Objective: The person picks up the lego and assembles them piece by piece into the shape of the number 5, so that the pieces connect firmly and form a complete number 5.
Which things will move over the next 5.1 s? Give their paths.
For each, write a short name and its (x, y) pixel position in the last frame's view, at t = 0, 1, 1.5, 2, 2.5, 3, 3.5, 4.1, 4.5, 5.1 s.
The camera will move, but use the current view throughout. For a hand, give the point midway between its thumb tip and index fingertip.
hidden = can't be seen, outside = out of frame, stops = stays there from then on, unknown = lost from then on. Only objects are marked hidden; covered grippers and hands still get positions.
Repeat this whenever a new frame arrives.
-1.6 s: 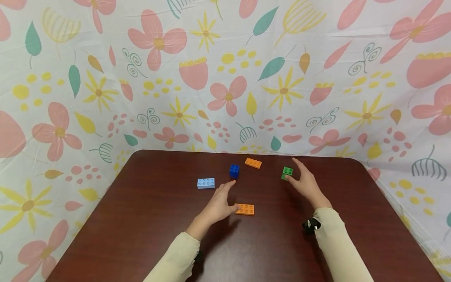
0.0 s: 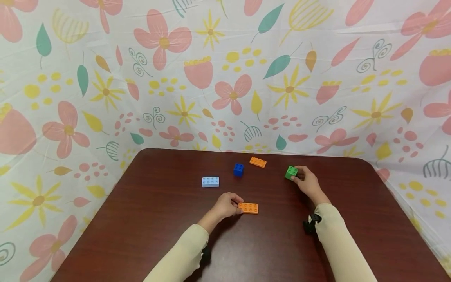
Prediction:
green square brick: (291, 173) (276, 175) (269, 184) (260, 196) (256, 203) (255, 205) stops
right hand: (301, 172) (286, 174) (278, 184) (269, 195) (265, 201) (263, 201) stops

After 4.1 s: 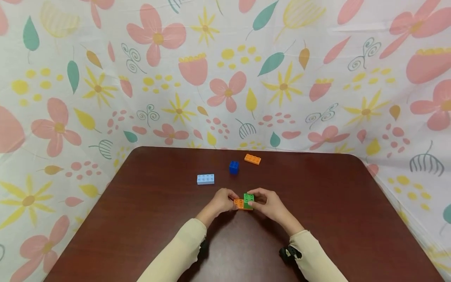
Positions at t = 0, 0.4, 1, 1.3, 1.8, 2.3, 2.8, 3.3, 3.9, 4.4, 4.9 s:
light blue rectangular brick: (206, 179) (206, 179) (206, 179) (206, 179) (206, 179) (206, 179) (208, 180) (208, 180) (209, 181) (214, 182) (223, 183)
left hand: (246, 205) (245, 205) (246, 204) (244, 198) (231, 179) (216, 173) (212, 177) (213, 180) (214, 181) (220, 182) (229, 184)

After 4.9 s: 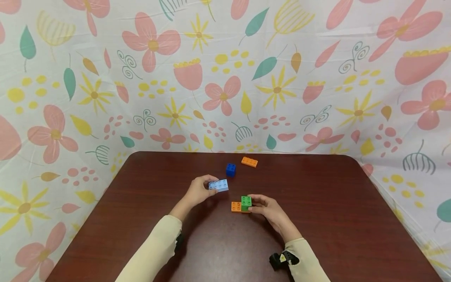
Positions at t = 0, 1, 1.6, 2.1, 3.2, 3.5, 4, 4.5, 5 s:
light blue rectangular brick: (218, 186) (233, 195) (238, 197) (240, 199) stops
left hand: (225, 186) (241, 196) (245, 201) (246, 201) (248, 201) (249, 202) (248, 202) (249, 202) (248, 195)

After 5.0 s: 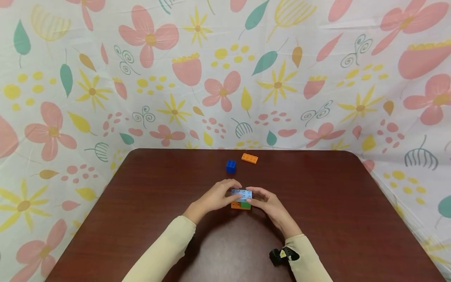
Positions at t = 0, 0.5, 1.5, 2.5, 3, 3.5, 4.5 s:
dark blue square brick: (231, 166) (231, 166) (231, 166) (226, 170) (223, 170) (226, 171) (234, 184)
left hand: (248, 192) (236, 175) (238, 164) (235, 168) (231, 168) (234, 170) (243, 184)

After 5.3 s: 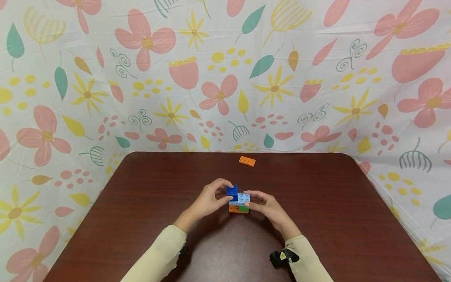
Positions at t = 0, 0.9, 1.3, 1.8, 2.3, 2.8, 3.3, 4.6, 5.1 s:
right hand: (252, 198) (252, 198) (251, 197) (251, 198) (251, 198) (251, 198) (251, 198) (261, 185) (260, 164)

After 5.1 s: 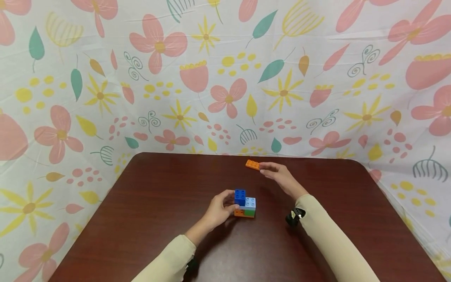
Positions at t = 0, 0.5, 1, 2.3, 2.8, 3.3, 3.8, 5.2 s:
flat orange brick: (254, 164) (254, 164) (253, 165) (254, 169) (255, 169) (256, 167) (258, 166) (256, 175)
right hand: (268, 168) (266, 158) (264, 158) (261, 169) (262, 169) (262, 166) (264, 166) (260, 175)

